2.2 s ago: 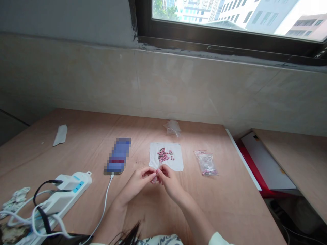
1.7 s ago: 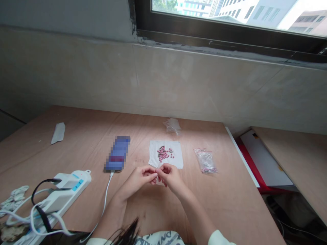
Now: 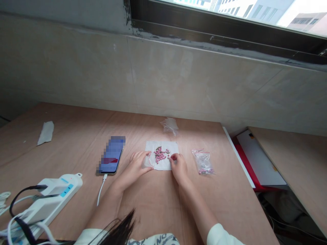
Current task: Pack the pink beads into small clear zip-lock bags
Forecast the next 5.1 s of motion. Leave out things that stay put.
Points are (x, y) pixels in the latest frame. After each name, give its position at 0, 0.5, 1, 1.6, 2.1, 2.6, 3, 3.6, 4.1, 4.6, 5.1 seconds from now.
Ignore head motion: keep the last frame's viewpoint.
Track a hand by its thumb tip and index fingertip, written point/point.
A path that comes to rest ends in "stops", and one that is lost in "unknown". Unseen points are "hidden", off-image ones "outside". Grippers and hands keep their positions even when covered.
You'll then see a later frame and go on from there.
small clear zip-lock bag: (149, 161) (150, 160) (153, 159) (151, 160) (151, 157) (153, 158) (152, 156) stops
left hand: (152, 167)/(152, 153) (153, 166)/(152, 154) (155, 166)/(155, 154) (154, 166)/(153, 154) (155, 162)/(153, 151) (156, 164)/(154, 152) (157, 162)/(155, 151) stops
right hand: (172, 158)/(171, 159) (169, 156)/(169, 155) (164, 154)/(163, 155) (170, 158)/(168, 158) (171, 153)/(169, 152) (163, 154)/(161, 153) (169, 151)/(167, 153) (167, 151)/(165, 151) (168, 149)/(165, 147) (164, 147)/(162, 145) (165, 151)/(163, 151)

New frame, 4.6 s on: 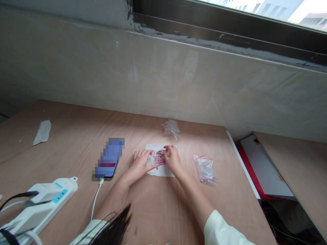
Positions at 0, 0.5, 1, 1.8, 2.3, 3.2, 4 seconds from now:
small clear zip-lock bag: (152, 159) (151, 160) (151, 164) (155, 160) (154, 163) (154, 185) (154, 184)
left hand: (157, 166)/(155, 153) (155, 166)/(153, 154) (156, 165)/(155, 152) (138, 158)/(143, 157) (143, 160)/(145, 157) (150, 159)/(152, 157) (154, 162)/(155, 166)
right hand: (164, 152)/(162, 149) (165, 155)/(163, 155) (154, 162)/(154, 161) (165, 157)/(164, 156) (163, 153)/(162, 154) (162, 159)/(163, 159) (157, 159)/(160, 161)

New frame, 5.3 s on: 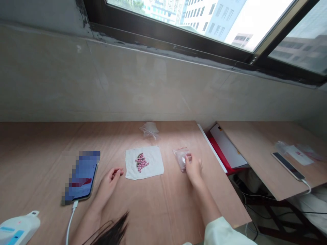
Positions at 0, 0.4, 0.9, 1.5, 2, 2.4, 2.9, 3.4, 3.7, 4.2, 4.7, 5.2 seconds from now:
small clear zip-lock bag: hidden (151, 131) (157, 135) (152, 129) (155, 133) (144, 159) (136, 171) (135, 172) (132, 175) (133, 174) (129, 170) (125, 176)
left hand: (122, 170)/(122, 170) (120, 175)/(124, 175) (120, 172)/(123, 172) (124, 174)/(128, 174) (124, 175)/(127, 174) (132, 161)/(136, 161) (135, 171)/(134, 174) (136, 172)/(135, 176) (131, 171)/(132, 177) (133, 170)/(133, 177) (124, 176)/(133, 162) (130, 182)/(130, 164)
right hand: (185, 156)/(186, 156) (160, 140)/(157, 132) (162, 141)/(159, 137) (155, 132)/(157, 133) (161, 131)/(160, 134) (155, 156)/(154, 160) (136, 167)/(138, 172) (136, 169)/(138, 171) (135, 167)/(138, 171) (136, 167)/(139, 172) (136, 173)/(140, 175) (138, 162)/(139, 165)

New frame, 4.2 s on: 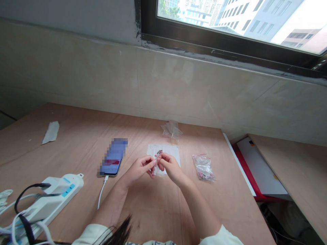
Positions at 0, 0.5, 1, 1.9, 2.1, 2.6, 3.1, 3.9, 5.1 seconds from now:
small clear zip-lock bag: (156, 165) (153, 161) (148, 165) (148, 161) (147, 160) (151, 161) (152, 159) (152, 160) (153, 163)
left hand: (157, 161)/(156, 169) (147, 165)/(156, 155) (152, 172)/(153, 156) (153, 165)/(150, 155) (153, 165)/(150, 154) (155, 165)/(153, 155) (156, 164)/(154, 154) (156, 165)/(154, 155) (157, 168)/(156, 158)
right hand: (159, 160)/(161, 165) (158, 165)/(162, 168) (160, 156)/(160, 159) (157, 154)/(156, 153) (166, 154)/(164, 153) (165, 154)/(164, 153) (162, 156)/(160, 154) (165, 161)/(164, 159) (165, 163)/(163, 163)

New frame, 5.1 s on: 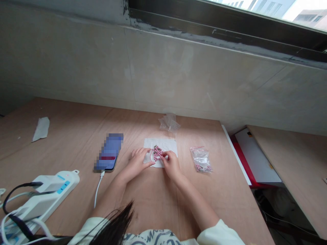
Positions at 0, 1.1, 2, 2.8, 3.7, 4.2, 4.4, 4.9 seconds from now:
small clear zip-lock bag: (149, 157) (149, 156) (149, 153) (152, 151) (157, 153) (156, 155) (155, 156) (155, 153)
left hand: (154, 162)/(152, 151) (153, 161)/(152, 151) (155, 156)/(152, 145) (142, 145)/(145, 143) (146, 153)/(150, 151) (147, 156)/(149, 149) (145, 153)/(148, 147) (148, 152)/(150, 148)
right hand: (162, 156)/(159, 157) (158, 154)/(157, 153) (157, 151)/(153, 151) (160, 153)/(163, 152) (170, 147)/(167, 150) (168, 152)/(163, 155) (166, 156)/(160, 153) (160, 154)/(157, 149)

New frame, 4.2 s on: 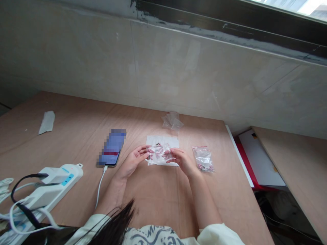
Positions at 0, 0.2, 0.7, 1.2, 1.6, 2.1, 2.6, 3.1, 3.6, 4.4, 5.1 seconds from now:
small clear zip-lock bag: (159, 153) (158, 153) (158, 151) (156, 151) (157, 150) (156, 151) (158, 149) (155, 146) (154, 150) (156, 150) (158, 155)
left hand: (150, 153)/(152, 146) (148, 150)/(151, 144) (151, 149)/(153, 146) (153, 147)/(154, 148) (155, 149)/(155, 146) (154, 151)/(155, 147) (153, 147)/(152, 146) (151, 147)/(150, 140) (151, 140)/(152, 141) (154, 144)/(154, 145) (157, 150)/(157, 152)
right hand: (172, 150)/(166, 153) (169, 154)/(163, 151) (163, 152)/(160, 146) (161, 152)/(160, 152) (158, 151)/(160, 151) (158, 150)/(160, 147) (165, 146)/(163, 146) (161, 145)/(160, 143) (161, 142)/(162, 144) (162, 144)/(161, 146) (161, 148)/(164, 152)

